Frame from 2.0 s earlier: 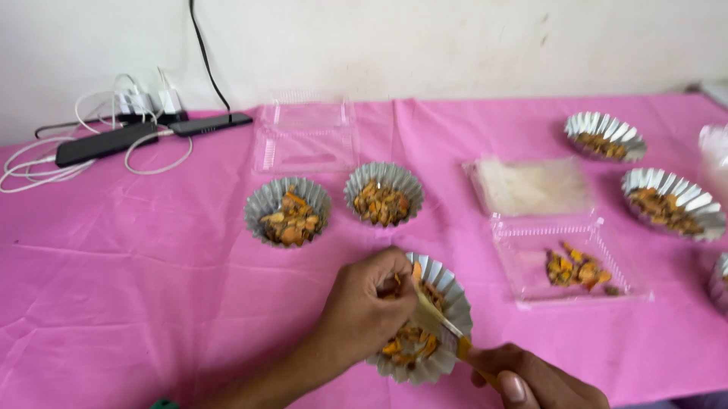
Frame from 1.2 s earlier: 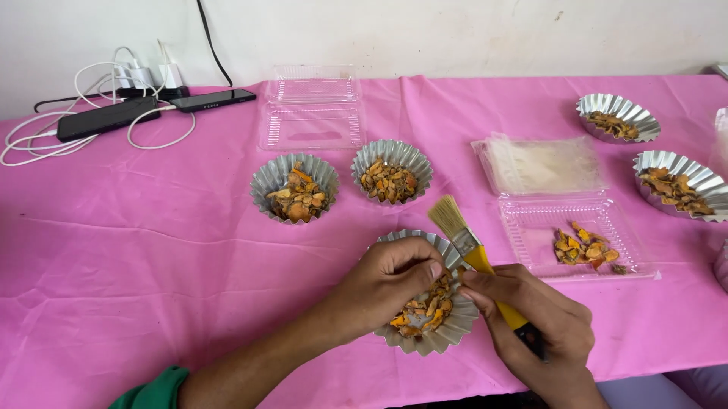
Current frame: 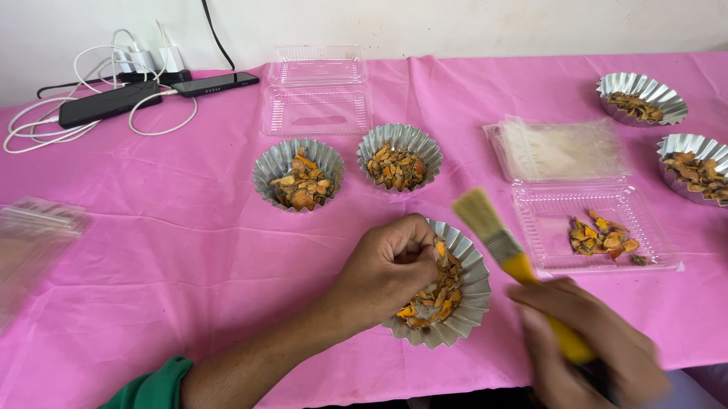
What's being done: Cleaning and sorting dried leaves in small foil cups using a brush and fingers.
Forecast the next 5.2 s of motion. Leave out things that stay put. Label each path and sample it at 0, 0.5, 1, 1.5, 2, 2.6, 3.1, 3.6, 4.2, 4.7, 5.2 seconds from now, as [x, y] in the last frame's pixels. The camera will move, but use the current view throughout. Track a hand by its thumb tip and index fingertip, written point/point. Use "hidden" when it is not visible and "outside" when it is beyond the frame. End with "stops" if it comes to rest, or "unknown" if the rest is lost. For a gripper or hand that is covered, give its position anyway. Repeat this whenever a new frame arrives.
yellow-handled paintbrush: [523, 275] [508, 318] [534, 312] [497, 314] [516, 317] [518, 254] [504, 264] [637, 237] [494, 297] [523, 276] [481, 248]
small dried orange-brown piece: [440, 247] [441, 244] [441, 246] [437, 243] [439, 246] [454, 261] [467, 279] [600, 227] hidden hidden hidden
left hand: [431, 260]/[421, 268] [434, 255]/[424, 268] [432, 261]/[422, 269] [432, 258]/[422, 267] [433, 259]/[422, 268] [447, 269]/[439, 280] [463, 288]/[458, 299] [416, 290]/[418, 313] [398, 298]/[420, 299] [437, 261]/[426, 278] [446, 260]/[446, 275]
right hand: [520, 315]/[519, 290] [531, 349]/[509, 317] [553, 350]/[535, 320] [517, 342]/[498, 323] [538, 349]/[517, 323] [501, 282]/[493, 263] [473, 287]/[477, 274] [602, 230]/[617, 236] [478, 341]/[475, 312] [512, 293]/[498, 281] [466, 267]/[460, 266]

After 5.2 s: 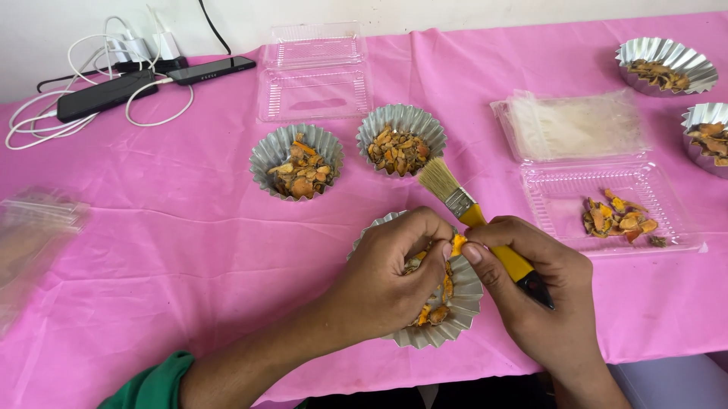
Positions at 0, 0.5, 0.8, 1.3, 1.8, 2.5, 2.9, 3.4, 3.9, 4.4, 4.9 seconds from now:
yellow-handled paintbrush: [483, 231] [527, 253] [542, 235] [497, 247] [485, 245] [538, 316] [529, 315] [498, 317] [507, 323] [539, 316] [507, 311]
bright orange dried slice: [458, 243] [452, 247] [455, 248] [467, 249] [455, 247] [449, 237] [443, 232] [443, 224] [445, 234] stops
left hand: [446, 244]/[446, 259] [436, 269]/[430, 264] [440, 266]/[431, 265] [455, 250]/[448, 266] [446, 248]/[445, 261] [440, 236]/[437, 253] [436, 230]/[438, 245] [438, 228]/[439, 245] [438, 232]/[444, 246] [443, 237]/[440, 251] [443, 236]/[441, 252]
right hand: [467, 250]/[461, 249] [526, 266]/[536, 238] [523, 261]/[508, 246] [477, 260]/[476, 257] [462, 257]/[458, 255] [557, 351]/[535, 301] [536, 349]/[523, 310] [514, 339]/[509, 314] [522, 348]/[511, 328] [545, 349]/[537, 317] [525, 346]/[516, 321]

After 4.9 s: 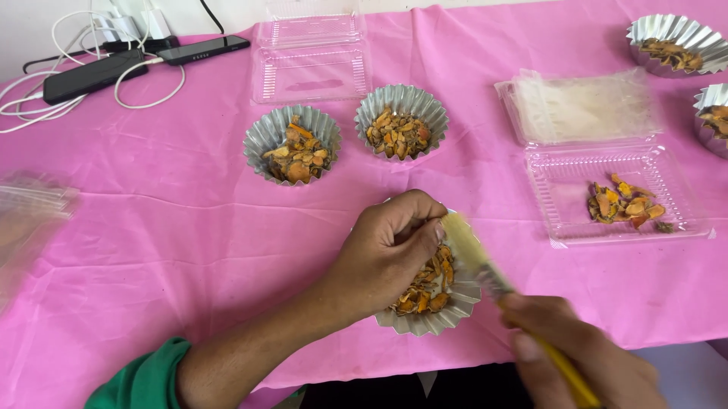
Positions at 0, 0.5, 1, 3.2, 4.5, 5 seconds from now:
yellow-handled paintbrush: [508, 302] [502, 311] [539, 316] hidden [498, 297] [536, 294]
bright orange dried slice: [442, 222] [448, 224] [448, 225] [441, 229] hidden [439, 238]
left hand: [443, 225]/[440, 242] [441, 225]/[439, 241] [440, 227]/[441, 239] [431, 233]/[422, 247] [426, 235]/[414, 250] [427, 233]/[415, 249]
right hand: [526, 338]/[517, 313] [508, 332]/[492, 332] [535, 351]/[518, 327] unknown

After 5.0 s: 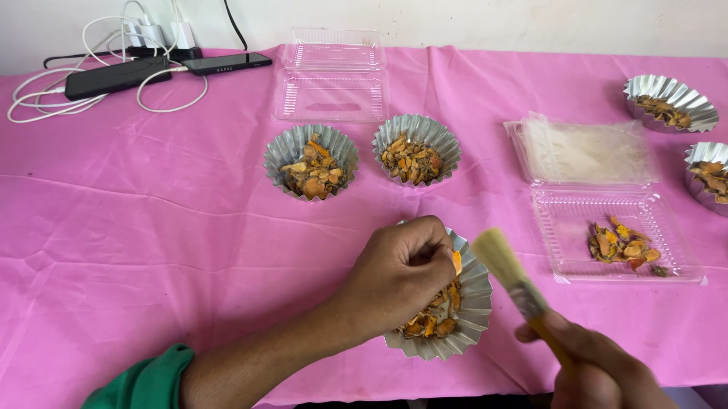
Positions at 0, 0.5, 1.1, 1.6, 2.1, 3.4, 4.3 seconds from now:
yellow-handled paintbrush: [543, 325] [520, 337] [527, 354] [537, 279] [673, 233] [569, 310] [566, 312]
bright orange dried slice: [456, 262] [454, 260] [452, 257] [464, 268] [613, 224] hidden hidden
left hand: [444, 257]/[433, 271] [442, 258]/[434, 271] [440, 261]/[434, 274] [455, 261]/[448, 279] [444, 256]/[440, 267] [382, 338]/[389, 352] [384, 323]/[402, 332]
right hand: [565, 331]/[516, 335] [538, 380]/[503, 336] [589, 397]/[530, 355] [537, 303]/[505, 277] [616, 226]/[621, 241] [544, 318]/[542, 326] [539, 320]/[538, 327]

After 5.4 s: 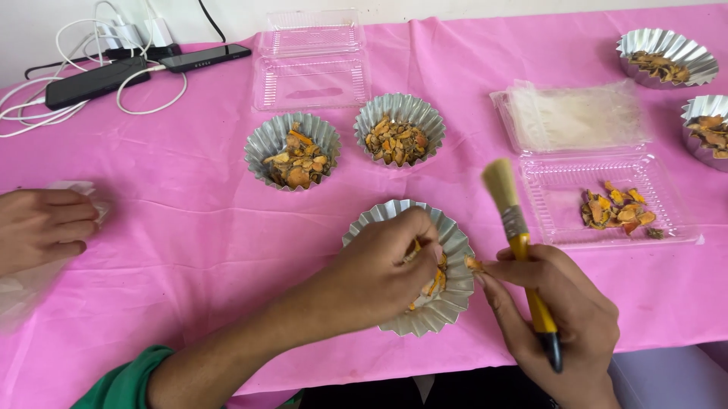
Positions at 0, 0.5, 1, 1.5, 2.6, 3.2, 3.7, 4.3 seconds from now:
yellow-handled paintbrush: [524, 259] [505, 261] [548, 313] [523, 312] [511, 314] [548, 278] [495, 234] [571, 287]
pale orange dried slice: [472, 264] [460, 258] [459, 253] [446, 236] [438, 230] [441, 240] [455, 241] [440, 230]
left hand: [438, 254]/[432, 270] [453, 257]/[442, 270] [445, 246]/[434, 259] [439, 241]/[428, 254] [438, 236]/[421, 254] [431, 239]/[418, 253] [443, 243]/[441, 257] [431, 234]/[421, 252]
right hand: [482, 280]/[485, 275] [461, 274]/[470, 272] [552, 333]/[568, 300] [529, 335]/[523, 307] [516, 327]/[515, 302] [530, 293]/[512, 275] [461, 252]/[456, 244] [567, 296]/[549, 282]

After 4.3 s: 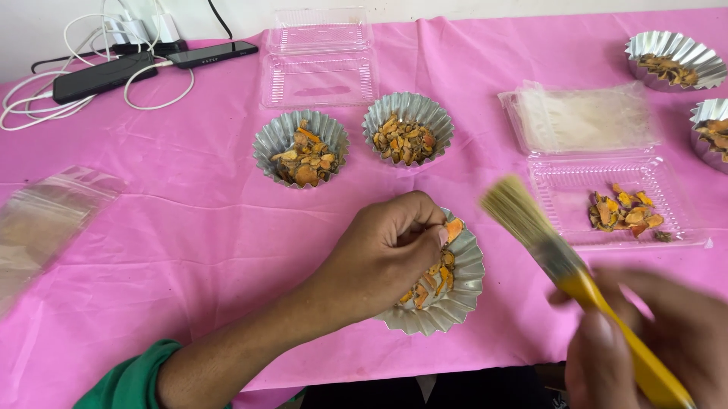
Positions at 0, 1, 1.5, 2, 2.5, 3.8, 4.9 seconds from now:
yellow-handled paintbrush: [582, 290] [504, 319] [531, 324] [526, 317] [555, 245] [605, 263] [616, 264]
pale orange dried slice: [453, 231] [450, 228] [452, 231] [456, 237] [504, 255] [673, 201] [673, 201]
left hand: [441, 234]/[430, 252] [439, 232]/[432, 246] [437, 235]/[434, 252] [439, 242]/[434, 258] [455, 259]/[446, 272] [380, 256]/[389, 268] [431, 263]/[410, 282]
right hand: [578, 298]/[559, 284] [520, 334]/[510, 319] [529, 343]/[526, 316] [546, 341]/[528, 329] [510, 266]/[512, 250] [573, 273]/[563, 274] [582, 276]/[572, 277]

